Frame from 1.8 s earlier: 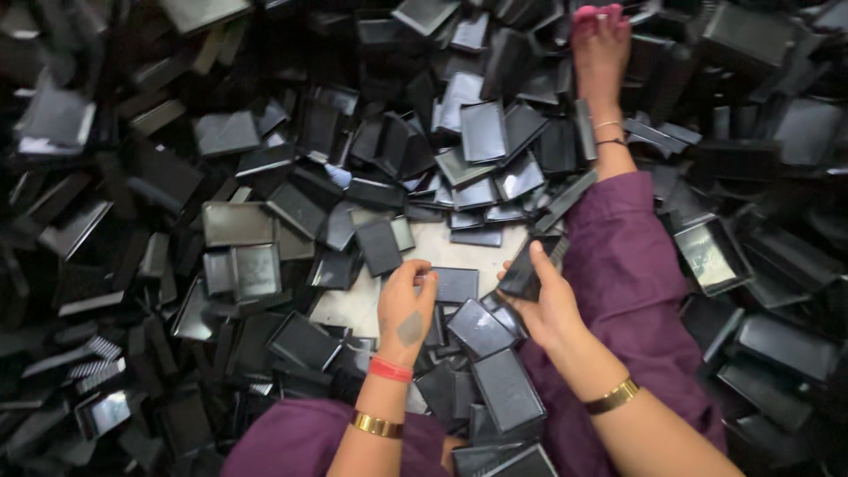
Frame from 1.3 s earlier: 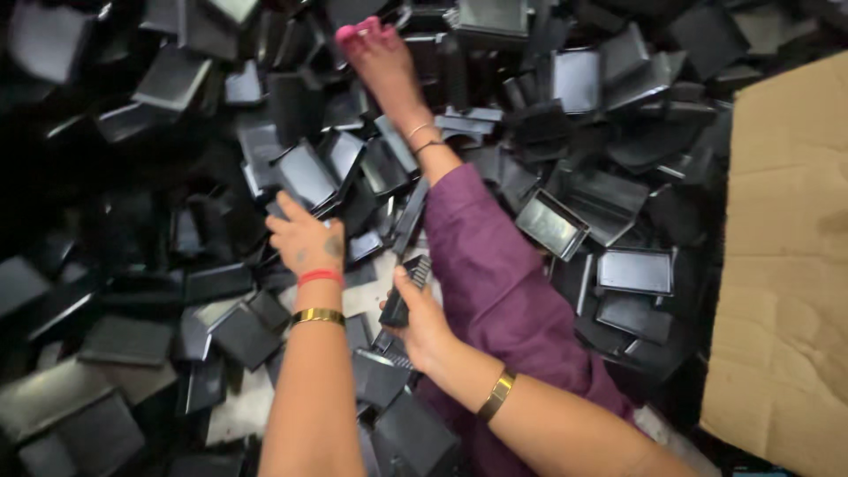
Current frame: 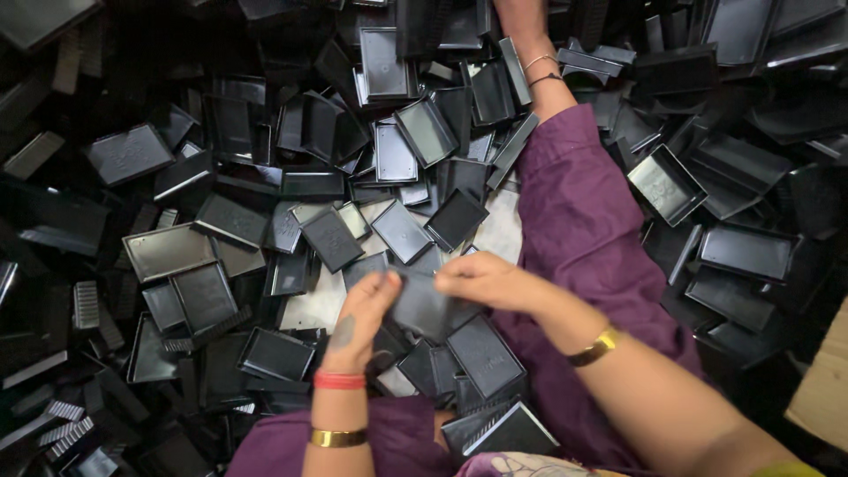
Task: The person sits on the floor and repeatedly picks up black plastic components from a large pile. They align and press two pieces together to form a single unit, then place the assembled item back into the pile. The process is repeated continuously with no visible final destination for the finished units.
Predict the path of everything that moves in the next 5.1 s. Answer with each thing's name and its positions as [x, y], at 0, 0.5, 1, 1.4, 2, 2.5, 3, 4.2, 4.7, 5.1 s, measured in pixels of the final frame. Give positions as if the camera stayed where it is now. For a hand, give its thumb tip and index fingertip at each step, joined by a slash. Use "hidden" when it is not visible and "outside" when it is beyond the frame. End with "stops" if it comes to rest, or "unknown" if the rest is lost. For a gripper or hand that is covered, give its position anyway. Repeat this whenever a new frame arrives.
black ribbed plastic case half: [421, 302] [444, 295] hidden hidden hidden hidden hidden hidden hidden hidden
black plastic case lid: [419, 306] [444, 295] hidden hidden hidden hidden hidden hidden hidden hidden
black ribbed plastic case half: [666, 184] [651, 172] [424, 273] [425, 249] [406, 291] [452, 299] [452, 299] [452, 299] hidden hidden
black plastic case lid: [400, 231] [403, 206] [391, 271] [400, 266] [406, 292] [452, 299] [452, 299] [452, 299] hidden hidden
black ribbed plastic case half: [456, 219] [456, 219] [456, 219] [456, 219] [456, 219] [460, 212] [497, 183] [430, 229] [425, 285] [448, 300]
black plastic case lid: [395, 151] [395, 151] [395, 151] [395, 151] [395, 151] [395, 151] [391, 154] [415, 255] [425, 285] [448, 300]
left hand: [391, 276]/[403, 281] [424, 221]/[378, 199] [400, 281]/[373, 244] [420, 284]/[386, 240] [370, 260]/[393, 267] [456, 230]/[433, 206] [396, 165]/[365, 150] [427, 275]/[392, 239] [403, 265]/[406, 267] [360, 235]/[304, 206]
right hand: [432, 285]/[438, 295] [656, 190]/[688, 166] [415, 293]/[403, 250] [444, 263]/[428, 232] [436, 280]/[427, 287] [483, 214]/[493, 196] [492, 196]/[487, 179] [450, 243]/[434, 220] [452, 263]/[422, 265] [454, 225]/[433, 243]

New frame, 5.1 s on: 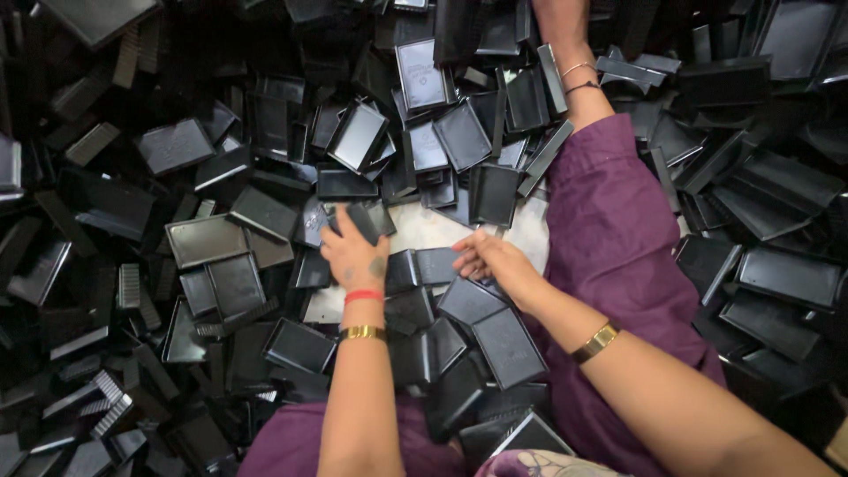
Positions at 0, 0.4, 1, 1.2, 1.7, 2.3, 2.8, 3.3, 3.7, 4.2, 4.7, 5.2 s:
black ribbed plastic case half: [358, 223] [353, 227] [448, 230] [440, 232] [440, 253] [443, 252] [529, 241] [496, 382] [441, 410] stops
black plastic case lid: hidden [421, 222] [457, 212] [457, 231] [440, 238] [441, 242] [528, 241] [495, 382] [441, 410] stops
black ribbed plastic case half: hidden hidden hidden hidden [316, 266] [316, 266] [316, 266] [316, 266] [333, 256] [479, 223] [434, 268] [435, 253]
black plastic case lid: hidden hidden hidden hidden hidden hidden hidden hidden hidden [327, 209] [404, 252] [418, 267]
left hand: [386, 234]/[333, 202] [361, 230]/[326, 214] [442, 214]/[450, 214] [429, 231]/[437, 222] [449, 268]/[404, 215] [453, 268]/[407, 215] [537, 298]/[492, 249] [453, 355]/[457, 346] [345, 266]/[336, 266] [358, 231]/[337, 207] [434, 283]/[405, 230] [415, 272]/[389, 233]
right hand: [480, 229]/[457, 246] [482, 228]/[474, 230] [472, 222]/[482, 210] [462, 232]/[461, 219] [459, 252]/[443, 229] [464, 250]/[448, 234] [574, 189]/[525, 217] [553, 174]/[509, 200] [480, 212]/[465, 222] [488, 210]/[463, 215] [441, 287]/[424, 243] [450, 274]/[433, 238]

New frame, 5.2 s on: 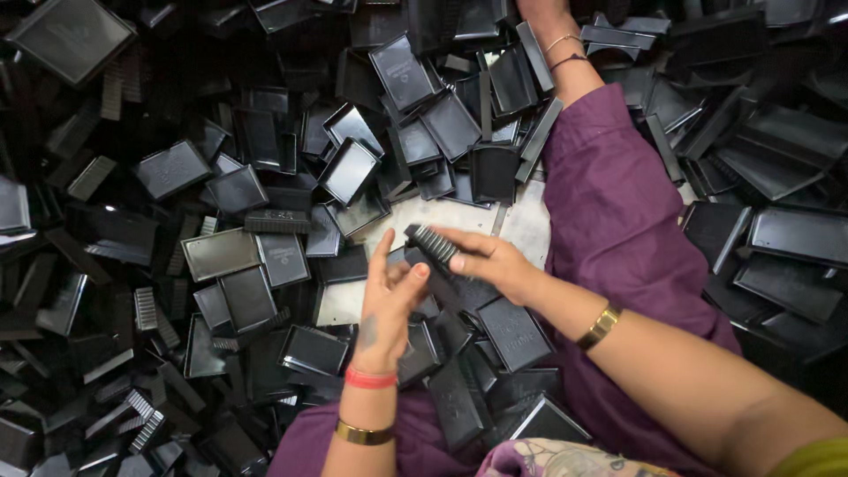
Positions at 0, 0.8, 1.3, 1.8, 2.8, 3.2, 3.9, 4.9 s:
black ribbed plastic case half: [435, 246] [498, 421] hidden hidden hidden hidden hidden hidden
black plastic case lid: [421, 261] [498, 421] hidden hidden hidden hidden hidden hidden
black ribbed plastic case half: [277, 220] [277, 220] [324, 222] [491, 227] [478, 211] [455, 223] [520, 387] hidden
black plastic case lid: hidden hidden hidden [290, 256] [448, 221] [448, 233] [520, 392] hidden
black ribbed plastic case half: hidden hidden hidden hidden hidden hidden [296, 280] [447, 245]
left hand: [417, 268]/[388, 231] [368, 248]/[339, 235] [360, 226]/[312, 208] [311, 263]/[279, 258] [465, 228]/[437, 197] [442, 216]/[418, 199] [339, 275]/[331, 278] [397, 262]/[398, 254]
right hand: [452, 265]/[433, 231] [502, 187]/[476, 211] [468, 243]/[469, 210] [493, 206]/[479, 210] [489, 209]/[476, 177] [467, 258]/[459, 220] [468, 222]/[452, 226] [464, 252]/[452, 219]

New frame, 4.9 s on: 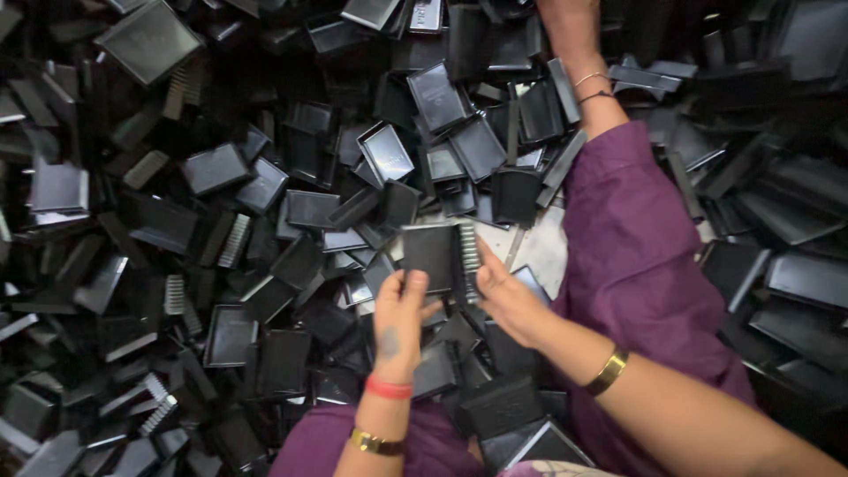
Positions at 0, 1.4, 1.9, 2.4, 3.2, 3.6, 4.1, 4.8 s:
black plastic case lid: [427, 258] [451, 277] hidden hidden hidden hidden hidden hidden
black ribbed plastic case half: hidden hidden hidden [380, 276] [424, 286] [445, 272] [404, 292] [417, 324]
black plastic case lid: hidden hidden hidden hidden hidden [352, 244] [375, 297] [417, 324]
left hand: [415, 274]/[416, 267] [458, 273]/[429, 246] [413, 248]/[406, 243] [430, 262]/[388, 249] [493, 269]/[505, 261] [406, 234]/[377, 218] [472, 286]/[469, 225] [546, 279]/[522, 264]
right hand: [481, 270]/[472, 238] [476, 311]/[470, 258] [558, 194]/[526, 216] [510, 227]/[496, 234] [521, 236]/[506, 203] [518, 229]/[505, 219] [512, 277]/[492, 243] [595, 170]/[558, 210]

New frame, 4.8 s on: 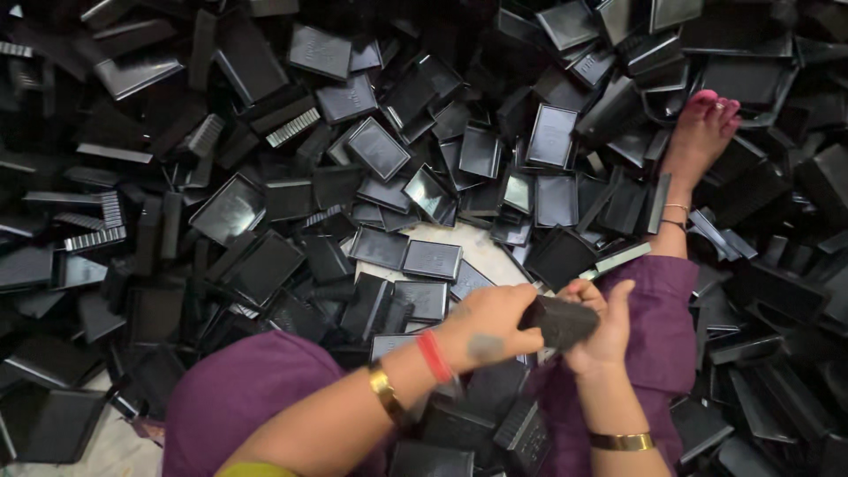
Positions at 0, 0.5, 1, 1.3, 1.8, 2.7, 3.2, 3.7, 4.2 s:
black ribbed plastic case half: [559, 322] [492, 424] stops
black plastic case lid: [559, 322] [492, 424] stops
black ribbed plastic case half: hidden [411, 197] [518, 319] [521, 311] [512, 277] [502, 337] [476, 345] stops
black plastic case lid: hidden hidden hidden hidden [444, 240] [502, 337] [476, 345] stops
black ribbed plastic case half: hidden hidden hidden hidden hidden hidden [472, 214] [554, 291] [539, 281]
left hand: [544, 345]/[525, 320] [409, 220]/[410, 214] [385, 218]/[385, 215] [427, 206]/[420, 201] [456, 267]/[449, 239] [523, 291]/[524, 301] [474, 245]/[465, 244] [342, 183]/[342, 157] [380, 234]/[374, 216]
right hand: [626, 282]/[576, 294] [549, 282]/[527, 284] [539, 292]/[527, 272] [548, 289]/[537, 279] [514, 287]/[522, 268] [596, 290]/[534, 297] [493, 317]/[516, 269] [545, 313]/[538, 271] [572, 281]/[532, 268]

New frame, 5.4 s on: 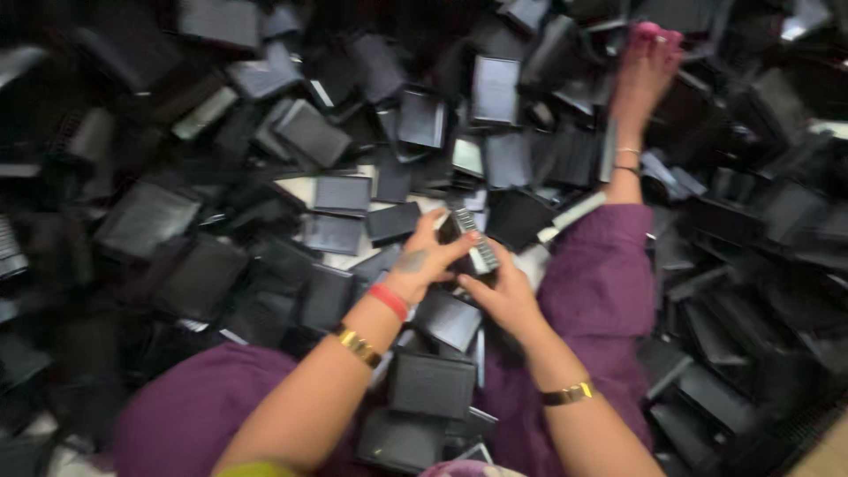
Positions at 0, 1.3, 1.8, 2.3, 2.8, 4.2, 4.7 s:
black ribbed plastic case half: [470, 240] [427, 378] [427, 378] [427, 378] [427, 378] hidden hidden
black plastic case lid: [453, 242] [427, 378] [427, 378] [427, 378] [427, 378] hidden hidden
black ribbed plastic case half: hidden hidden [450, 255] [497, 257] [480, 254] [425, 364] [425, 364]
black plastic case lid: hidden hidden hidden [448, 245] [444, 255] [425, 364] [425, 364]
black plastic case half: hidden hidden hidden [319, 214] [319, 214] [308, 204] [503, 243]
left hand: [472, 235]/[449, 213] [357, 235]/[343, 231] [415, 244]/[417, 230] [428, 238]/[429, 217] [455, 262]/[431, 211] [353, 215]/[344, 212] [354, 188]/[349, 170]
right hand: [464, 282]/[479, 240] [511, 233]/[469, 238] [445, 293]/[490, 225] [511, 254]/[486, 235] [496, 255]/[473, 233] [500, 236]/[467, 246] [524, 236]/[489, 229]

